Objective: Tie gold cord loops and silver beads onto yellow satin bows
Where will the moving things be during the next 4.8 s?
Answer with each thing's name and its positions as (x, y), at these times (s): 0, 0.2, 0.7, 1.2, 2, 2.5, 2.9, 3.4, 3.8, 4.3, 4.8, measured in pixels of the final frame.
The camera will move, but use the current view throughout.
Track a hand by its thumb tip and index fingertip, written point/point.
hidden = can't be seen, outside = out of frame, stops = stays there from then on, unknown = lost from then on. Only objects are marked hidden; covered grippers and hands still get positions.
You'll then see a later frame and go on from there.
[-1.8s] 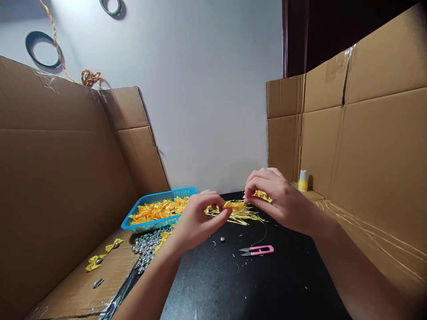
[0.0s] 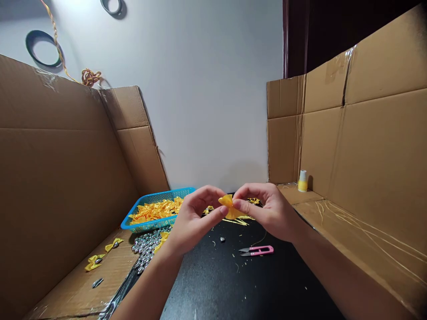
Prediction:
yellow satin bow: (230, 207) (230, 206) (234, 205) (227, 201) (233, 275) (232, 280) (232, 279) (234, 276) (236, 278) (237, 277) (240, 273)
pink thread snips: (258, 251) (258, 251) (258, 251) (258, 251) (252, 247) (257, 246) (270, 225) (279, 232) (285, 223) (265, 299) (266, 301)
thin gold cord: (265, 234) (265, 234) (265, 234) (265, 234) hidden hidden hidden hidden (285, 243) (286, 247) (286, 247)
left hand: (229, 207)/(227, 201) (232, 211)/(225, 196) (231, 210)/(225, 205) (229, 205)/(230, 198) (230, 263)/(233, 268) (228, 270)/(232, 269) (230, 264)/(234, 271) (232, 264)/(236, 271) (235, 267)/(238, 273) (237, 265)/(240, 271) (236, 261)/(240, 267)
right hand: (233, 201)/(233, 209) (230, 204)/(232, 209) (231, 202)/(236, 208) (237, 192)/(240, 198) (256, 248)/(257, 249) (256, 249)/(260, 249) (266, 228)/(267, 231) (279, 231)/(272, 237) (286, 222)/(278, 225) (257, 301)/(254, 295) (261, 302)/(257, 293)

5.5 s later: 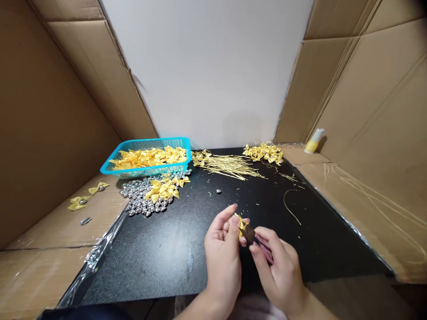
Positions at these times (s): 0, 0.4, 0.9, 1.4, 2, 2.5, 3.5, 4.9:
yellow satin bow: (241, 226) (241, 225) (240, 224) (242, 225) (229, 228) (249, 226) stops
pink thread snips: (259, 244) (257, 239) (258, 239) (269, 233) (301, 211) (248, 176) (246, 170) (246, 170)
thin gold cord: (285, 204) (285, 204) (285, 204) (285, 204) (285, 204) (236, 183) (247, 181) (247, 181)
left hand: (238, 215)/(234, 209) (238, 214)/(229, 210) (238, 214)/(228, 213) (240, 216)/(228, 213) (240, 231)/(241, 235) (250, 221)/(257, 223) (245, 220)/(258, 224) (260, 145)/(261, 150)
right hand: (254, 247)/(250, 236) (253, 244)/(249, 234) (253, 243)/(248, 235) (264, 235)/(260, 231) (294, 209)/(303, 219) (246, 178)/(246, 175) (291, 144)/(286, 142) (249, 122)/(247, 117)

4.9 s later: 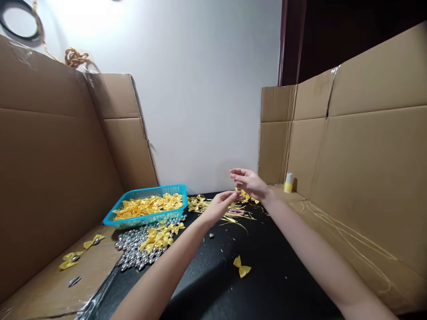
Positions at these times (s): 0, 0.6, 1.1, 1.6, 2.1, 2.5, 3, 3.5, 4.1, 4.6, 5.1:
thin gold cord: (236, 223) (224, 233) (222, 236) (226, 240) (221, 249) (220, 248) (222, 242) (222, 241) (220, 241) (222, 243) (222, 245)
left hand: (238, 192)/(242, 195) (214, 226)/(219, 234) (206, 225)/(210, 230) (221, 262)/(229, 255) (216, 260)/(215, 265) (222, 256)/(222, 253) (221, 243)/(220, 254) (220, 244)/(218, 256) (218, 244)/(216, 253) (214, 250)/(214, 258) (215, 253)/(215, 259)
right hand: (230, 176)/(230, 172) (229, 229)/(230, 222) (228, 234)/(226, 232) (237, 240)/(236, 244) (227, 247)/(228, 247) (224, 244)/(223, 248) (226, 245)/(217, 239) (228, 237)/(226, 240) (223, 243)/(224, 246) (229, 237)/(231, 241) (231, 237)/(232, 241)

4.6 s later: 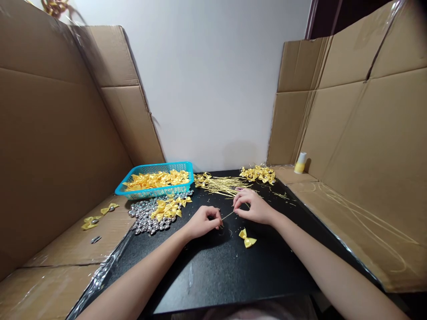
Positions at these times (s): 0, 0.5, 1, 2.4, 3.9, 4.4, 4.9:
silver bead: (218, 209) (218, 209) (226, 211) (224, 213) (224, 211) (224, 213) (225, 217)
left hand: (220, 221)/(220, 228) (221, 224)/(220, 229) (227, 207)/(233, 212) (226, 211)/(226, 219) (224, 208)/(225, 216) (221, 209)/(223, 219) (225, 213)/(226, 223)
right hand: (235, 211)/(237, 214) (237, 211)/(238, 214) (234, 208)/(235, 212) (227, 215)/(229, 212) (229, 207)/(232, 209) stops

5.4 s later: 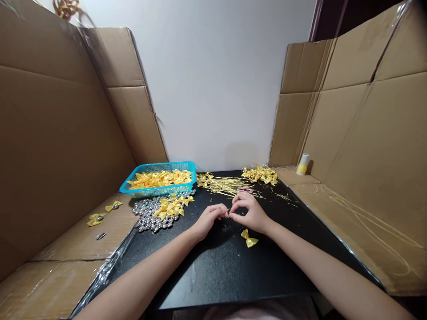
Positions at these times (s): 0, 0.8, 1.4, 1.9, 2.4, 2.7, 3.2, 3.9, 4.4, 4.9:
silver bead: (227, 215) (228, 216) (230, 212) (230, 213) (232, 211) (233, 210) (231, 212) (234, 210) (236, 207) (235, 211)
left hand: (226, 210)/(227, 219) (229, 211)/(229, 221) (230, 209)/(232, 217) (230, 209)/(231, 218) (230, 210)/(231, 217) (230, 211)/(231, 217) (229, 210)/(230, 217) (230, 211)/(230, 218) (230, 214)/(229, 221) (229, 218)/(230, 222)
right hand: (231, 213)/(232, 215) (230, 211)/(231, 215) (229, 206)/(231, 207) (228, 206)/(233, 207) (232, 202)/(235, 203) (233, 201)/(235, 201) (231, 210)/(232, 203) (232, 208)/(235, 203) (234, 205)/(238, 200) (232, 209)/(238, 204)

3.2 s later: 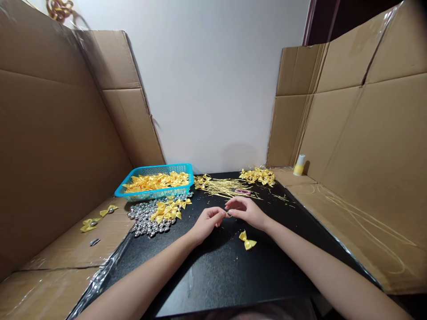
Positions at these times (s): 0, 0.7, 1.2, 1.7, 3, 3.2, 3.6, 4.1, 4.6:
thin gold cord: (227, 212) (229, 213) (229, 212) (230, 215) (229, 213) (225, 221) (227, 217) stops

